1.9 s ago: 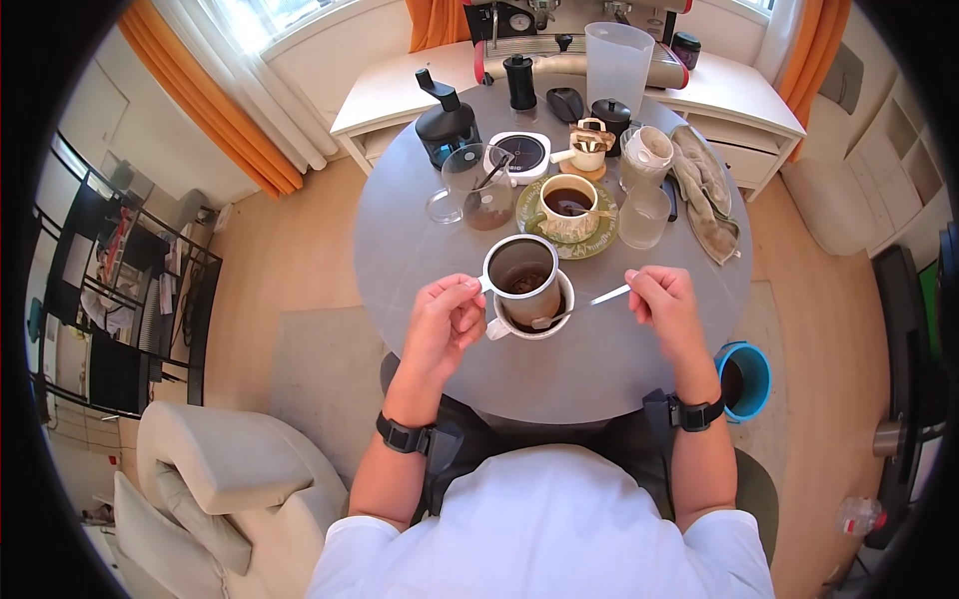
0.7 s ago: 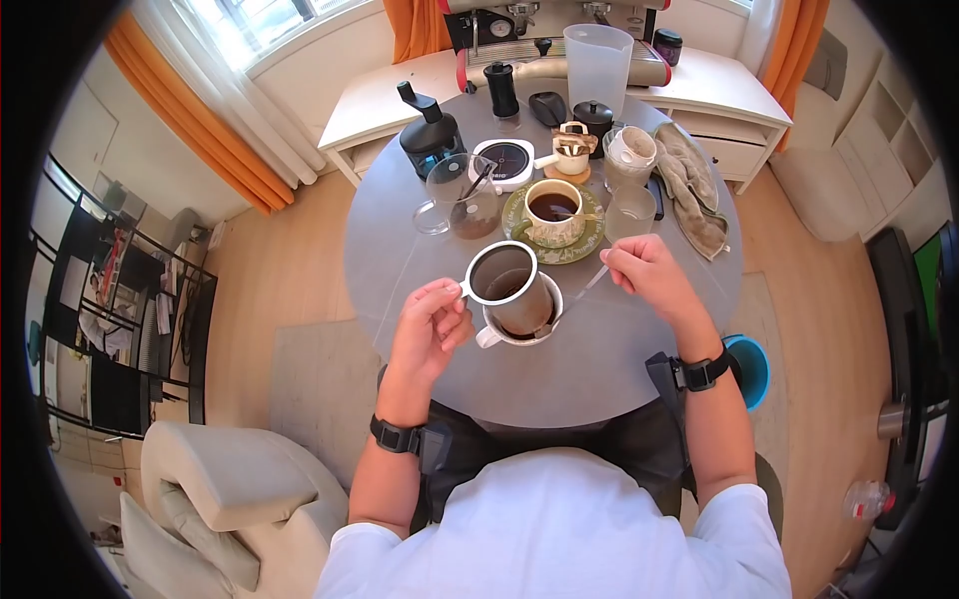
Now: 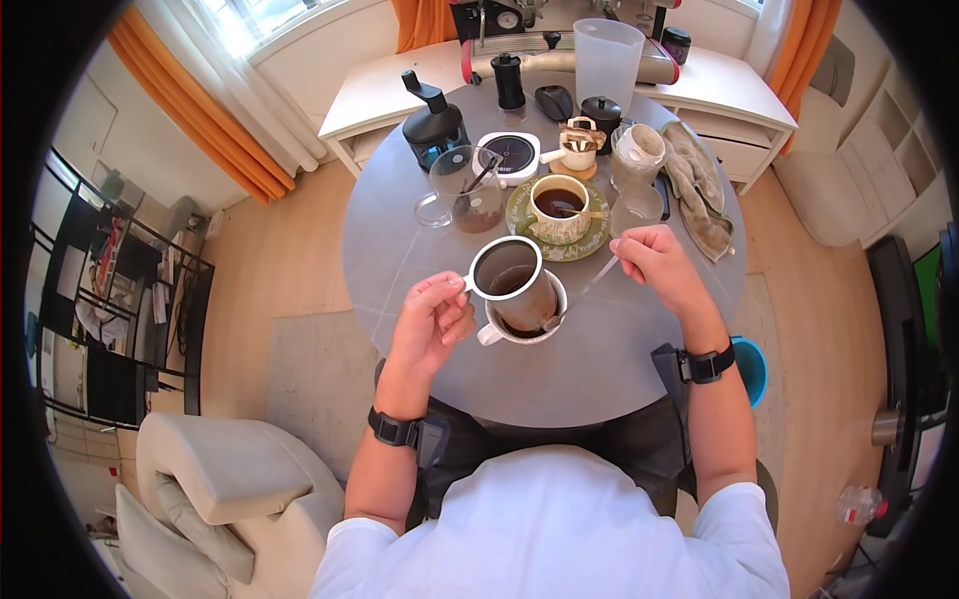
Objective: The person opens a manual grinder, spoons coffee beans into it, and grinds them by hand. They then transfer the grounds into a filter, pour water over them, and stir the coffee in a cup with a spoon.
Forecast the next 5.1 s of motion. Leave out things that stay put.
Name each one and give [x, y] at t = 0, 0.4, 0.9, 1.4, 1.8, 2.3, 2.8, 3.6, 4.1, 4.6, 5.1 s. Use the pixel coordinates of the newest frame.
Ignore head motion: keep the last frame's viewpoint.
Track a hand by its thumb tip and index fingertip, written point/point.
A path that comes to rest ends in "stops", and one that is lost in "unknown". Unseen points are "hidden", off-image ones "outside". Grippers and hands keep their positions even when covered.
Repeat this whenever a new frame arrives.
steel mesh coffee filter: [511, 282] [510, 283] [512, 285] [510, 285] [504, 285] [506, 297] [503, 298] [512, 301] [508, 316] [525, 324] [526, 320]
long silver spoon: [583, 291] [582, 288] [587, 285] [584, 277] [604, 283] [591, 335] [586, 327] [590, 318] [576, 332] [577, 308] [584, 310]
left hand: [454, 277]/[458, 299] [452, 279]/[454, 300] [456, 279]/[456, 301] [455, 279]/[453, 302] [444, 287]/[447, 311] [451, 326]/[462, 342] [444, 329]/[457, 344] [458, 326]/[472, 346] [463, 346]/[476, 364] [475, 355]/[481, 371] [482, 360]/[479, 369]
right hand: [611, 242]/[628, 271] [606, 239]/[623, 267] [618, 237]/[634, 267] [616, 225]/[633, 255] [643, 249]/[651, 282] [618, 373]/[609, 384] [604, 371]/[611, 389] [618, 357]/[629, 373] [597, 357]/[612, 374] [611, 346]/[621, 355] [616, 337]/[622, 340]

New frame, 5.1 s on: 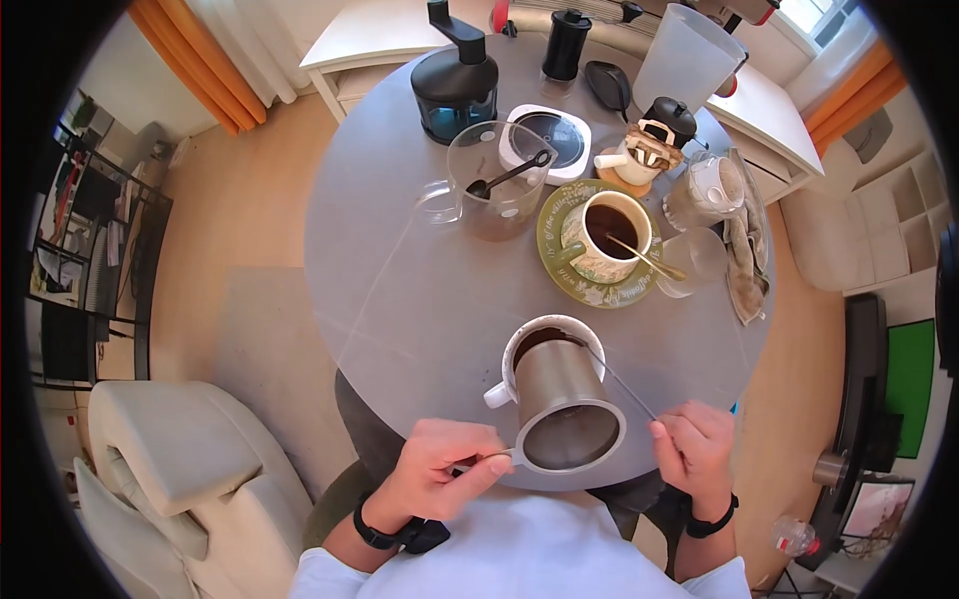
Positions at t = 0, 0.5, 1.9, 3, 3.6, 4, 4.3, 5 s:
steel mesh coffee filter: [565, 409] [561, 406] [569, 385] [569, 379] [568, 377] stops
long silver spoon: [622, 383] [615, 346] [635, 433] [621, 407] [624, 405] [622, 401] [632, 393] [625, 401]
left hand: [504, 456]/[497, 464] [527, 457]/[510, 467] [518, 376]/[528, 400] [508, 355]/[508, 384] [505, 354]/[499, 382] [497, 351]/[490, 377] [497, 353]/[493, 377] [503, 352]/[499, 378]
right hand: [653, 426]/[659, 432] [677, 357]/[685, 344] [683, 453]/[674, 440] [679, 404]/[662, 403] [688, 397]/[673, 395] [681, 390]/[665, 391] [686, 383]/[669, 386] [686, 399]/[671, 398]

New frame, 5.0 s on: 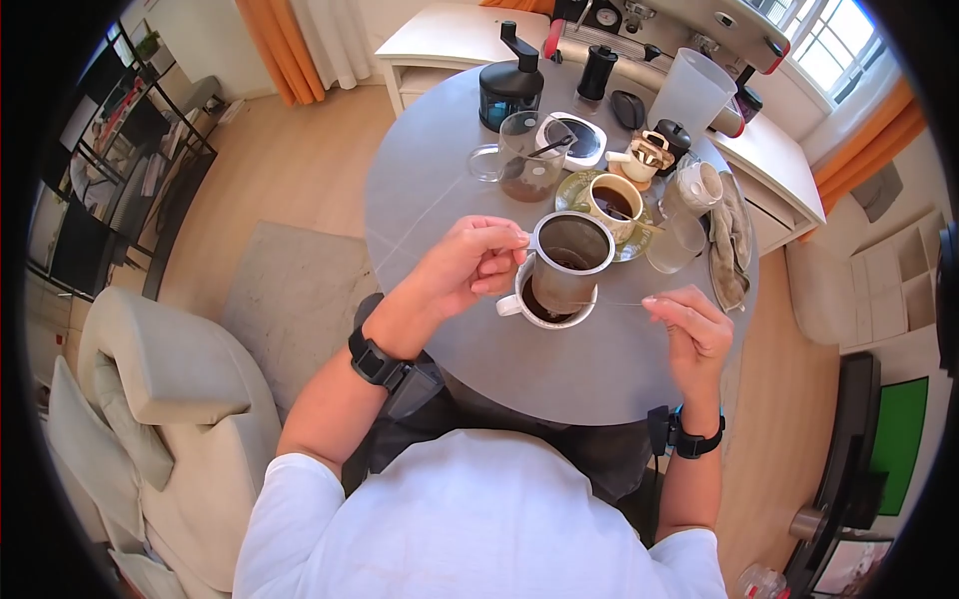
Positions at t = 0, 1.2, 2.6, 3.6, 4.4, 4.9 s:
steel mesh coffee filter: [569, 259] [576, 267] [559, 263] [541, 286] stops
long silver spoon: [611, 304] [600, 331] [627, 335] [593, 332] [608, 333] [606, 330]
left hand: [524, 239]/[518, 256] [541, 259]/[545, 282] [495, 248]/[496, 271] [491, 325]/[505, 333] [496, 326]/[513, 332] [501, 328]/[514, 339]
right hand: [662, 312]/[648, 299] [635, 363]/[622, 342] [668, 369]/[666, 353] [606, 386]/[610, 372] [606, 386]/[612, 393] [613, 378]/[617, 383]

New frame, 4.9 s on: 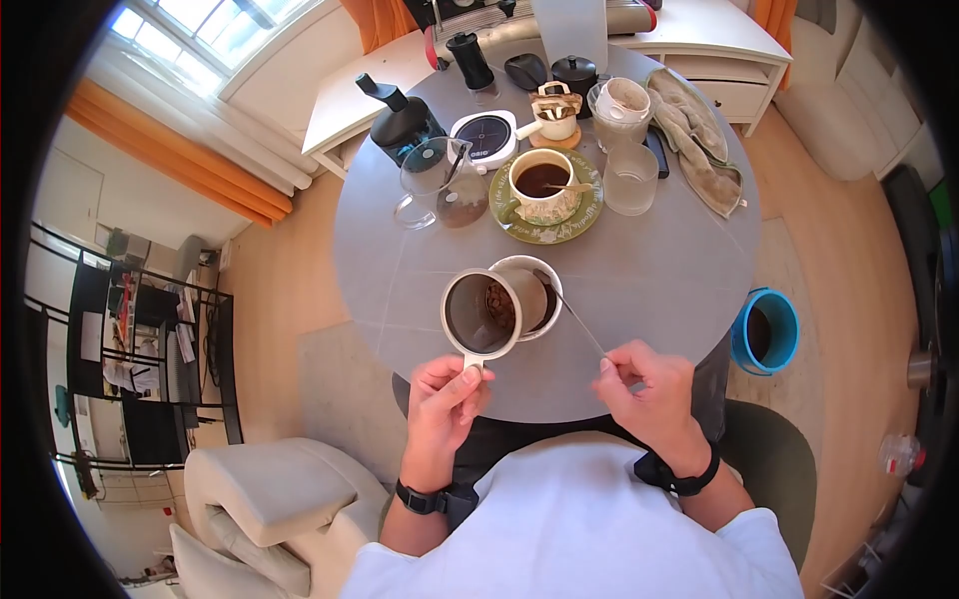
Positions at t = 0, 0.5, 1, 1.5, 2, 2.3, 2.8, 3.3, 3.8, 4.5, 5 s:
steel mesh coffee filter: [490, 310] [510, 317] [502, 320] [500, 322] [434, 273] [444, 286] [448, 290] [451, 290] [460, 289] [445, 286] [443, 294]
long silver spoon: [577, 319] [607, 255] [552, 266] [553, 257] [560, 287] [557, 288] [556, 297] [590, 264] [674, 74] [565, 284] [555, 296]
left hand: [465, 369]/[483, 373] [481, 372]/[474, 379] [478, 373]/[466, 380] [468, 376]/[458, 385] [384, 324]/[399, 340] [391, 335]/[406, 348] [399, 333]/[415, 349] [396, 333]/[412, 351] [407, 334]/[424, 352] [398, 334]/[416, 350] [397, 338]/[415, 354]
right hand: [606, 363]/[612, 366] [663, 282]/[655, 274] [615, 237]/[590, 235] [612, 242]/[596, 240] [605, 281]/[597, 274] [597, 284]/[590, 276] [597, 288]/[586, 280] [654, 244]/[639, 238] [709, 100]/[699, 89] [610, 271]/[600, 264] [594, 281]/[584, 276]

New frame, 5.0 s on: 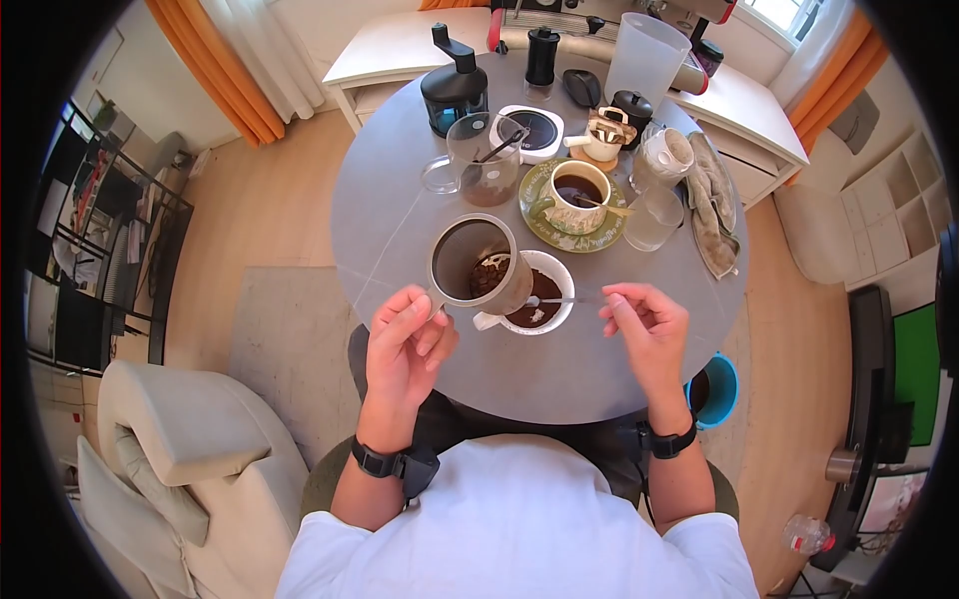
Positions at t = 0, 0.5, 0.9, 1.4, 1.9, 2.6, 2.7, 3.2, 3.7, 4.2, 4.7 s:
steel mesh coffee filter: [479, 265] [485, 263] [494, 266] [488, 258] [484, 261] [493, 262] [497, 263] [514, 269] [537, 283] [531, 282] [469, 274]
long silver spoon: [572, 301] [614, 273] [730, 156] [665, 252] [568, 299] [658, 242] [703, 204] [721, 159] [566, 275] [552, 297] [491, 284]
white mug: [533, 295] [533, 295] [533, 295] [533, 295] [533, 295] [533, 295] [533, 295] [533, 295] [533, 295] [533, 295] [471, 288]
left hand: [415, 296]/[430, 319] [417, 296]/[428, 315] [428, 297]/[439, 320] [422, 288]/[434, 310] [419, 291]/[429, 313] [425, 294]/[434, 313] [431, 296]/[440, 316] [458, 298]/[462, 313] [492, 306]/[499, 327] [459, 302]/[464, 304] [437, 314]/[438, 331]
right hand: [613, 298]/[605, 290] [681, 268]/[670, 261] [763, 180]/[758, 169] [729, 247]/[719, 238] [607, 293]/[600, 287] [721, 247]/[710, 239] [763, 226]/[754, 218] [757, 191]/[755, 179] [626, 266]/[618, 253] [637, 310]/[630, 300] [638, 338]/[628, 334]

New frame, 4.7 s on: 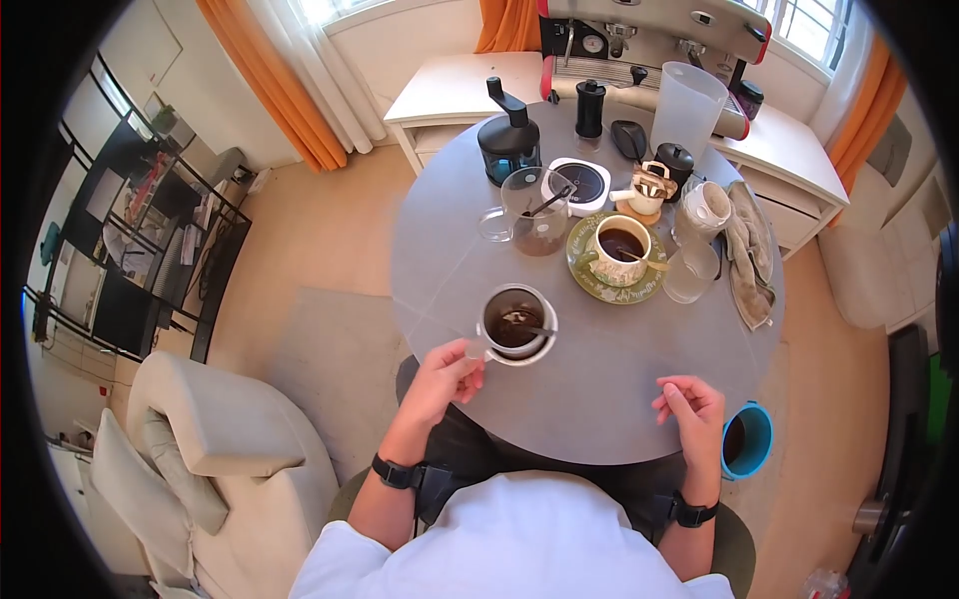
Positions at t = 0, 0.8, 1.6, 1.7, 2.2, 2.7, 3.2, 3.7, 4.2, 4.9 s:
steel mesh coffee filter: [515, 319] [446, 192] [479, 182] stops
long silver spoon: [535, 329] [466, 180] [499, 177] hidden hidden hidden hidden hidden hidden hidden
white mug: [517, 331] [452, 211] [482, 201] stops
beige cloth: [749, 255] [749, 255] [749, 255] [749, 255] [749, 351] [588, 383] [426, 297] [533, 336] [660, 380] [754, 242]
left hand: [484, 353]/[483, 368] [435, 227]/[437, 243] [467, 217]/[468, 234] [462, 219]/[465, 232] [420, 281]/[427, 279] [381, 312]/[400, 315] [310, 311]/[329, 314] [273, 333]/[297, 332] [377, 326]/[394, 332] [433, 324]/[446, 334]
right hand: [667, 387]/[659, 383] [661, 407]/[652, 405] [743, 322]/[746, 304] [758, 278]/[765, 250] [724, 369]/[743, 338] [530, 422]/[562, 360] [396, 332]/[400, 289] [324, 333]/[309, 322] [687, 444]/[655, 421] [749, 258]/[741, 231]

